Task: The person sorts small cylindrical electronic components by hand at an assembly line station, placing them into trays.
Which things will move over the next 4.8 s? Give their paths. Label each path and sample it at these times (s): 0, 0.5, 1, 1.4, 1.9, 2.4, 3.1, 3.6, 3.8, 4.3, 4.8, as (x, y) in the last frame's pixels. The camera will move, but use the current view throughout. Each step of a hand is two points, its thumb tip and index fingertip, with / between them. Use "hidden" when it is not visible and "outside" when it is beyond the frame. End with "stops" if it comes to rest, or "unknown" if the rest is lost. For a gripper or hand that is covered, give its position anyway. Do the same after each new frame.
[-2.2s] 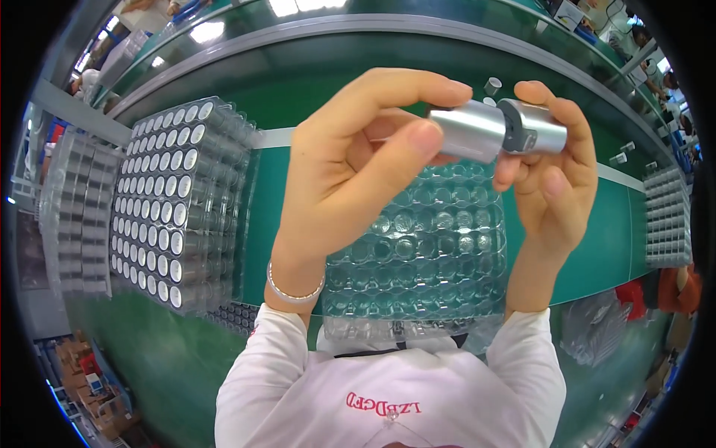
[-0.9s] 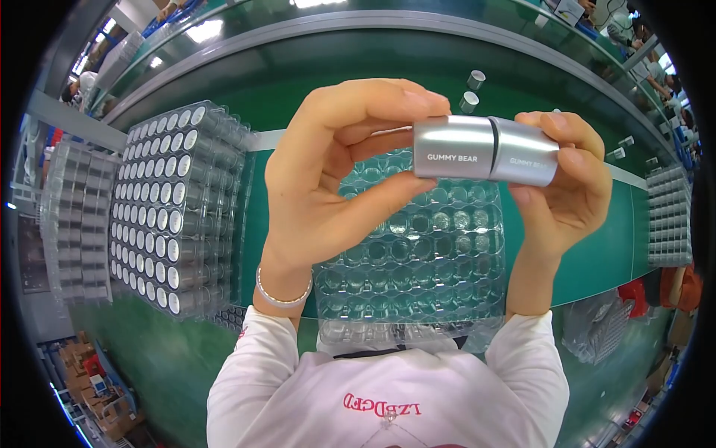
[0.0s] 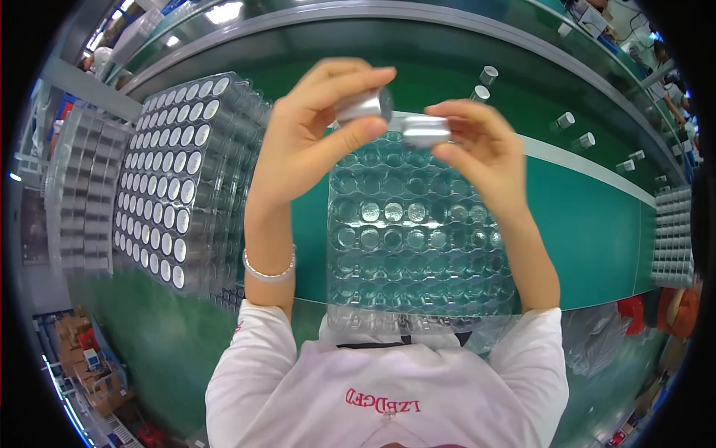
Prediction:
silver cylindrical component: (365, 109) (344, 137) hidden hidden hidden hidden hidden hidden hidden hidden hidden
silver cylindrical component: (426, 131) (367, 134) (367, 134) hidden hidden hidden hidden hidden hidden hidden hidden
silver cylindrical component: (488, 75) (488, 75) (469, 70) (486, 72) (496, 98) (484, 107) (464, 118) (466, 108) (406, 99) (393, 131) (393, 131)
silver cylindrical component: (480, 95) (480, 95) (499, 106) (516, 118) (539, 135) (537, 142) (511, 136) (509, 113) (454, 90) (416, 131) (416, 131)
silver cylindrical component: (564, 121) (564, 121) (564, 121) (564, 121) (564, 121) (564, 121) (564, 121) (564, 121) (564, 121) (518, 92) (495, 80)
silver cylindrical component: (586, 141) (586, 141) (586, 141) (586, 141) (586, 141) (586, 141) (586, 141) (586, 141) (586, 141) (586, 141) (511, 85)
left hand: (378, 133)/(376, 68) (358, 151)/(351, 114) (365, 150)/(354, 104) (449, 103)/(464, 49) (447, 152)/(471, 81) (429, 149)/(463, 79) (445, 111)/(443, 98) (462, 154)/(439, 57) (415, 127)/(416, 88) (392, 128)/(389, 94) (407, 122)/(399, 87)
right hand: (436, 151)/(440, 114) (406, 113)/(401, 88) (454, 73)/(463, 64) (494, 100)/(485, 48) (507, 170)/(549, 140) (515, 172)/(552, 141) (542, 119)/(511, 127) (486, 141)/(523, 101) (457, 120)/(463, 90) (498, 103)/(510, 78) (491, 92)/(495, 73)

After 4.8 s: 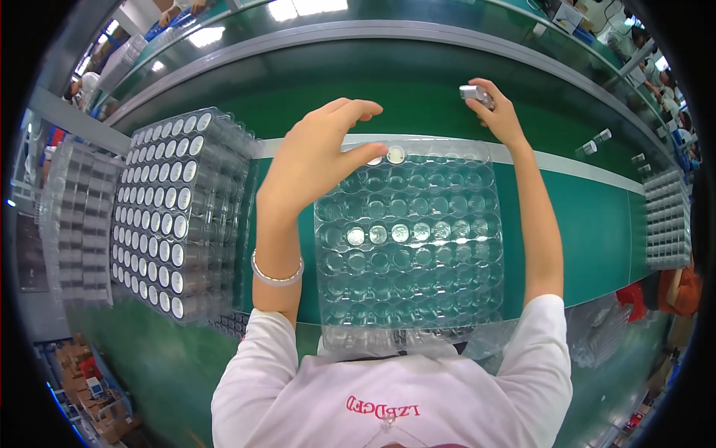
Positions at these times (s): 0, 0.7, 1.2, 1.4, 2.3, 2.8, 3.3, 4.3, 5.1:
silver cylindrical component: (472, 93) (443, 151) (433, 170) (422, 169) (410, 159) (406, 139) (422, 144) stops
silver cylindrical component: (486, 101) (493, 154) (506, 175) (503, 174) (461, 164) (485, 125) (461, 140) (461, 152) (443, 146)
left hand: (385, 147)/(375, 112) (407, 175)/(418, 133) (416, 201)/(417, 150) (416, 197)/(355, 55) (412, 132)/(401, 149) (431, 166)/(394, 93) (446, 187)/(410, 116) (439, 181)/(407, 114) (422, 154)/(424, 143)
right hand: (469, 104)/(472, 85) (463, 179)/(484, 120) (489, 215)/(521, 158) (487, 212)/(516, 155) (478, 148)/(476, 155) (471, 149)/(510, 121) (447, 156)/(483, 127) (446, 167)/(467, 118) (441, 151)/(438, 138)

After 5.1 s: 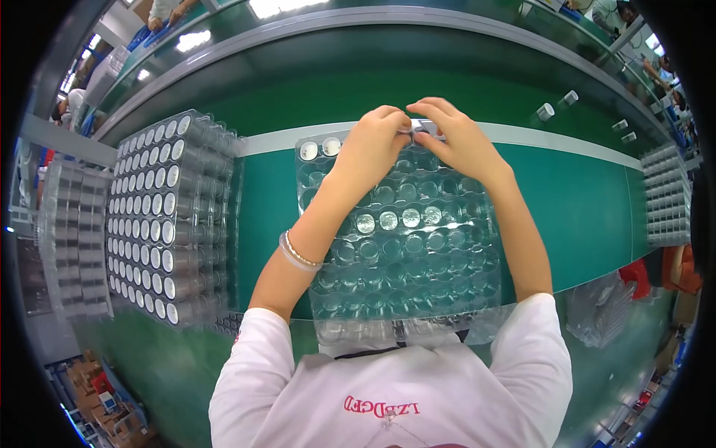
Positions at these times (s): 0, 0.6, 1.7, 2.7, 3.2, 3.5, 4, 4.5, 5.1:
silver cylindrical component: (544, 112) (544, 112) (551, 90) (301, 56) (336, 59) (333, 57) (333, 52) (346, 76) (346, 46)
silver cylindrical component: (569, 99) (569, 99) hidden (398, 54) (409, 62) (406, 63) (410, 63) (414, 86) (419, 59)
left hand: (404, 138)/(405, 126) (396, 120)/(389, 118) (397, 136)/(390, 123) (370, 127)/(352, 61) (378, 127)/(377, 74) (377, 128)/(377, 75) (378, 129)/(374, 68) (379, 87)/(379, 101) (409, 112)/(382, 47)
right hand: (424, 134)/(420, 120) (429, 137)/(427, 127) (543, 88)/(552, 81) (448, 119)/(460, 69) (448, 130)/(462, 81) (449, 129)/(462, 83) (456, 124)/(463, 80) (468, 74)/(451, 103) (446, 111)/(474, 75)

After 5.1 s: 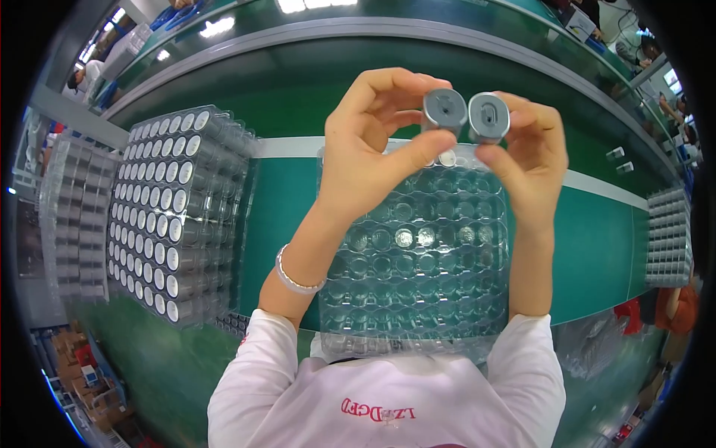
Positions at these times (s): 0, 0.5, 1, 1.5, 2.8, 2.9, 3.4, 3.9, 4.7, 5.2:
silver cylindrical component: (444, 112) (478, 154) hidden hidden hidden hidden (473, 155) stops
silver cylindrical component: (488, 116) (496, 162) (488, 155) stops
left hand: (449, 148)/(432, 77) (472, 167)/(480, 144) (474, 161)/(466, 134) (475, 159)/(466, 136) (487, 147)/(479, 124) (525, 120)/(519, 98) unknown
right hand: (482, 150)/(516, 118) (484, 163)/(487, 146) (490, 153)/(488, 143) (599, 119)/(611, 109) unknown

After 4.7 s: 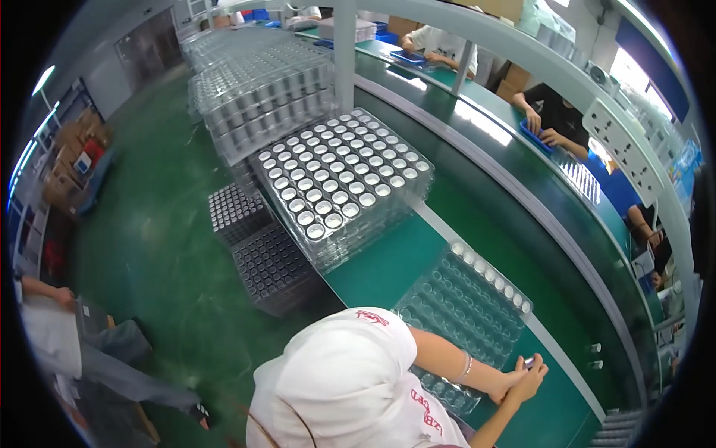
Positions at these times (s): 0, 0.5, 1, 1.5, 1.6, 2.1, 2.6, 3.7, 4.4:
left hand: (531, 366)/(529, 394) (458, 295)/(467, 280) (374, 297)/(370, 278) (372, 301)/(369, 282) (374, 301)/(371, 283) (375, 302)/(373, 285) (375, 302)/(373, 285) (367, 298)/(363, 281) (379, 298)/(374, 283)

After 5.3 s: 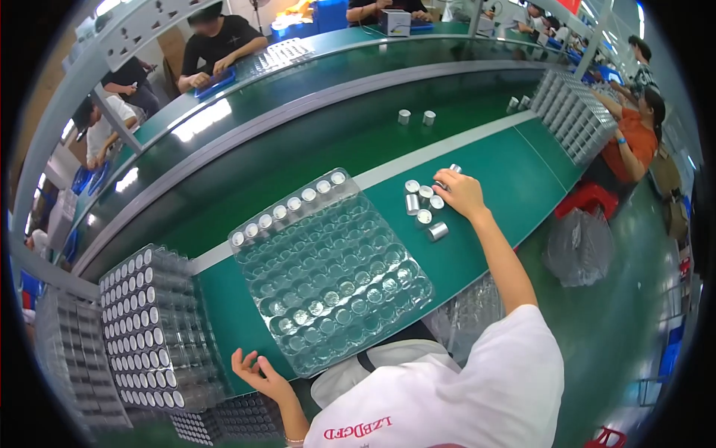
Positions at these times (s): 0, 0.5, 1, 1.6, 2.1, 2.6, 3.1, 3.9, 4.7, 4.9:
silver cylindrical component: hidden (389, 170) (265, 182) (255, 195) (246, 202) (263, 204) (264, 208) (264, 213) (258, 214) (252, 217)
silver cylindrical component: hidden (397, 199) (290, 203) (310, 170) (298, 179) (303, 187) (305, 190) (312, 190) (304, 192) (321, 186)
silver cylindrical component: hidden (405, 213) (306, 220) (334, 187) (326, 209) (322, 213) (317, 215) (323, 220) (320, 226) (319, 228)
left hand: (260, 359)/(239, 351) (281, 283)/(275, 256) (265, 192)/(251, 167) (267, 209)/(245, 175) (245, 208)/(239, 187) (264, 224)/(247, 186) (257, 233)/(250, 193) (275, 244)/(243, 203) (276, 239)/(217, 207) (274, 239)/(215, 201)
right hand: (437, 187)/(441, 181) (392, 169)/(383, 158) (296, 163)/(282, 165) (321, 150)/(298, 144) (307, 181)/(293, 162) (306, 213)/(302, 164) (311, 224)/(307, 165) (316, 223)/(311, 165) (307, 213)/(305, 169) (306, 218)/(314, 170)

